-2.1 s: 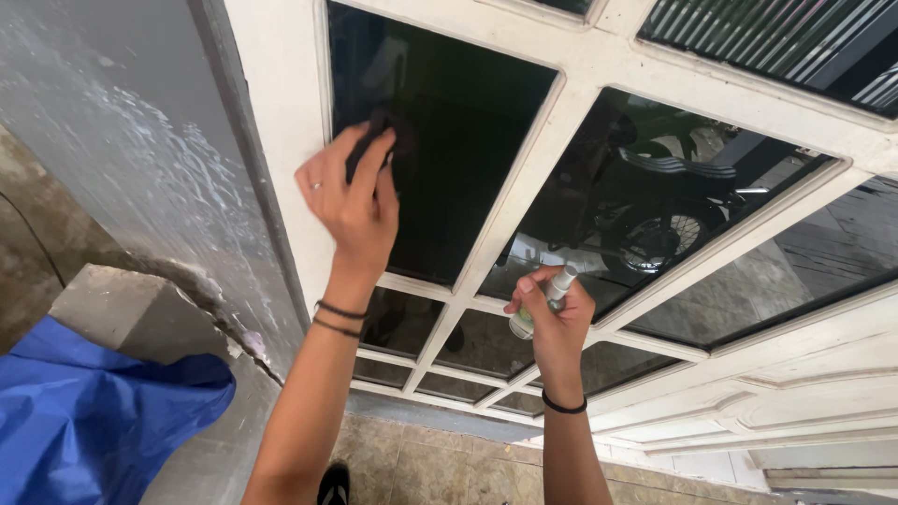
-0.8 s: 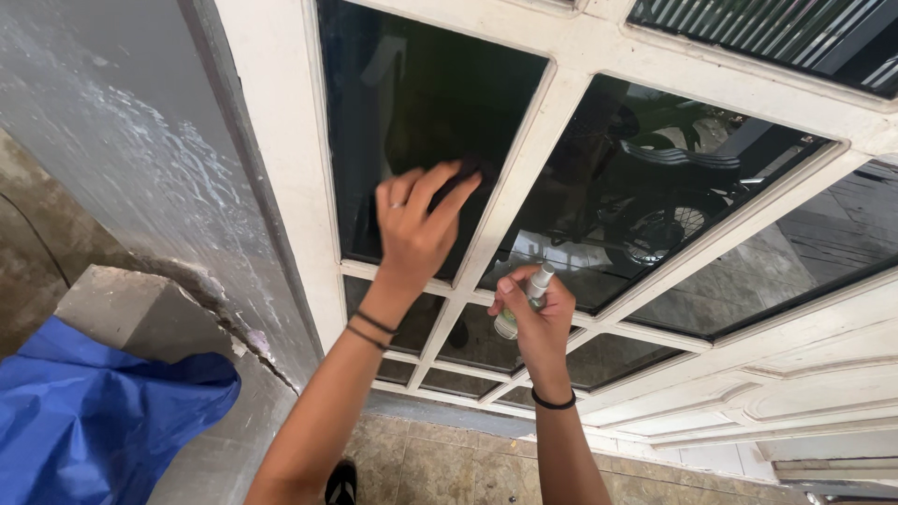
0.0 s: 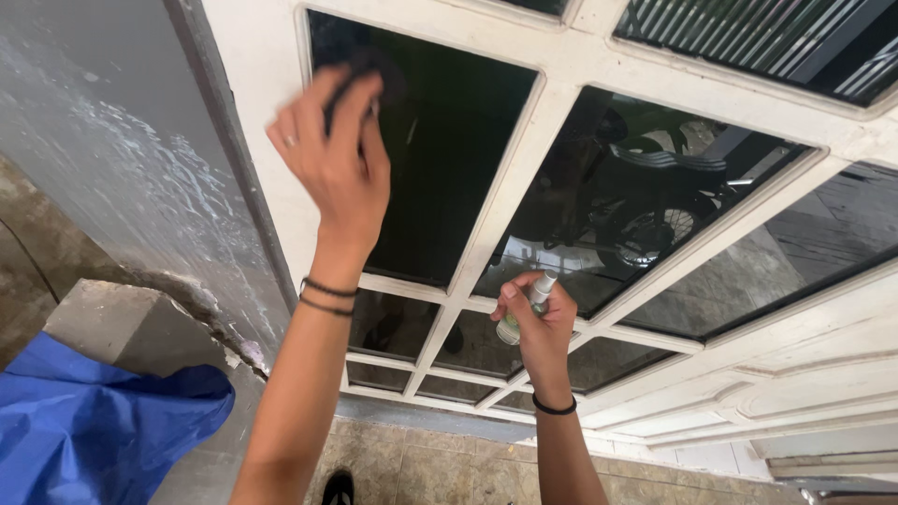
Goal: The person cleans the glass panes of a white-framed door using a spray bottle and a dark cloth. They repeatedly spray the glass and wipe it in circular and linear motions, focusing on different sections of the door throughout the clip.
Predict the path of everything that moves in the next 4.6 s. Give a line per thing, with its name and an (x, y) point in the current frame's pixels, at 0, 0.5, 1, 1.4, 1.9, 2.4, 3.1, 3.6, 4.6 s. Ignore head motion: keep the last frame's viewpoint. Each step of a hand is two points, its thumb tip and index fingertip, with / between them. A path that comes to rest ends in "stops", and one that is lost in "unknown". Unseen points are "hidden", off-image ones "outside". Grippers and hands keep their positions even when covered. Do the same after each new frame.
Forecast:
dark cloth: (352, 88) (316, 79) (336, 103) (350, 91) (442, 116) (419, 130) (459, 81) (483, 92) (441, 136)
small clear spray bottle: (525, 310) (514, 308) (489, 310) (490, 312) (500, 315) (509, 319) (511, 323) (513, 331) (526, 334)
left hand: (369, 111)/(374, 83) (332, 107)/(338, 79) (339, 125)/(347, 98) (354, 113)/(369, 87) (443, 133)/(457, 107) (420, 149)/(438, 119) (451, 107)/(473, 78) (467, 113)/(488, 86) (429, 154)/(444, 133)
right hand: (507, 289)/(510, 290) (495, 290)/(499, 290) (469, 291)/(473, 293) (470, 293)/(474, 294) (483, 294)/(486, 295) (490, 300)/(492, 302) (493, 306)/(497, 305) (496, 312)/(499, 313) (510, 314)/(513, 315)

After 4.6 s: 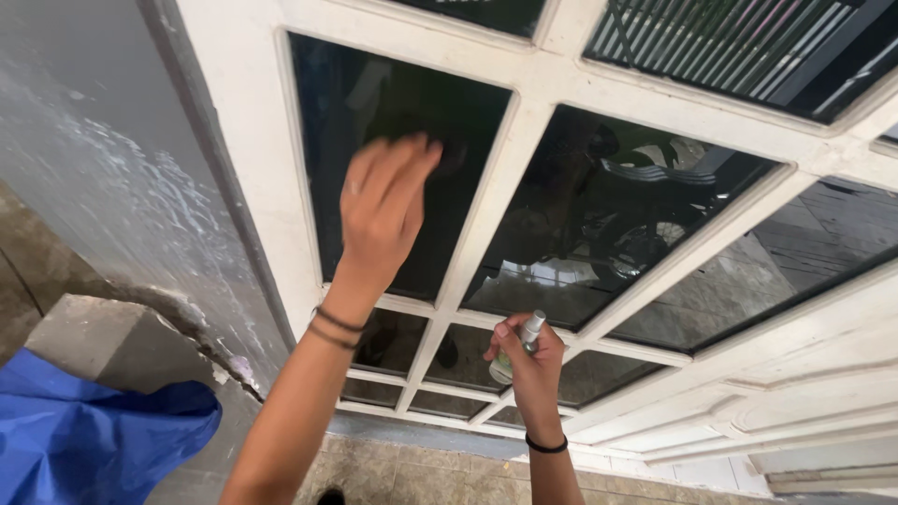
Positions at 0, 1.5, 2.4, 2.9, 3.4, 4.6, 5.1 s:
dark cloth: (428, 154) (374, 160) (356, 209) (342, 206) (350, 235) (351, 214) (381, 215)
small clear spray bottle: (516, 349) (499, 348) (482, 345) (477, 351) (475, 350) (480, 351) (495, 355)
left hand: (416, 172)/(430, 152) (378, 173)/(376, 156) (357, 216)/(365, 204) (344, 215)/(352, 203) (361, 239)/(366, 226) (370, 227)/(374, 219) (405, 232)/(410, 223)
right hand: (500, 328)/(504, 329) (482, 329)/(484, 330) (466, 327)/(467, 328) (460, 331)/(462, 333) (457, 331)/(459, 331) (465, 332)/(468, 333) (479, 337)/(483, 337)

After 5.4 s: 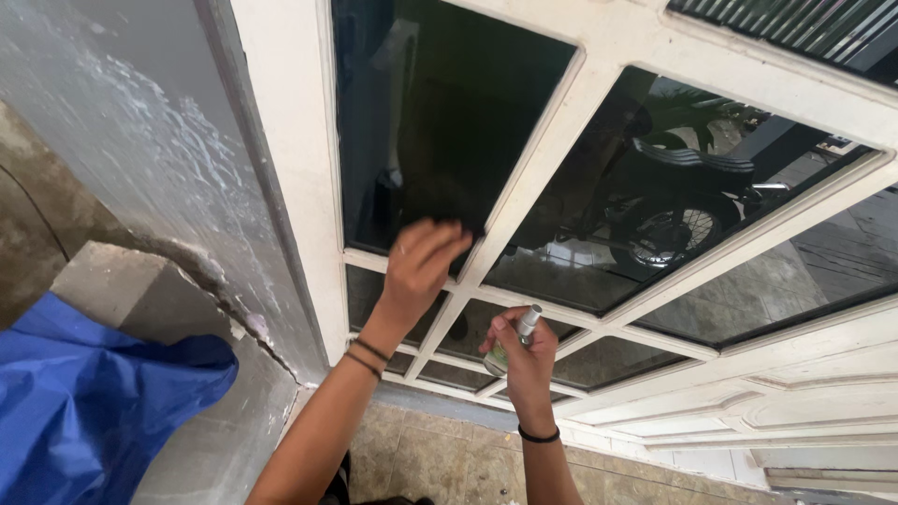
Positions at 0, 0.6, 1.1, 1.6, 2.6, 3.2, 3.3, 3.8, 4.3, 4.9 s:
dark cloth: (456, 236) (465, 246) (470, 230) (405, 151) (434, 98) (491, 106) (428, 54) (494, 96) (507, 115) (491, 108)
small clear spray bottle: (512, 342) (510, 342) (511, 348) (513, 355) (514, 317) (662, 192) (704, 166) (698, 97) (705, 115) (696, 120)
left hand: (449, 245)/(467, 233) (447, 263)/(469, 248) (457, 244)/(479, 231) (406, 166)/(417, 153) (446, 116)/(458, 99) (485, 116)/(503, 103) (440, 83)/(459, 64) (475, 104)/(507, 85) (492, 125)/(523, 107) (482, 144)/(505, 125)
right hand: (498, 319)/(501, 319) (496, 322)/(498, 322) (499, 325)/(501, 325) (500, 334)/(501, 334) (499, 296)/(501, 295) (633, 161)/(640, 167) (670, 126)/(682, 133) (651, 50)/(679, 39) (660, 67)/(678, 32) (654, 80)/(679, 24)

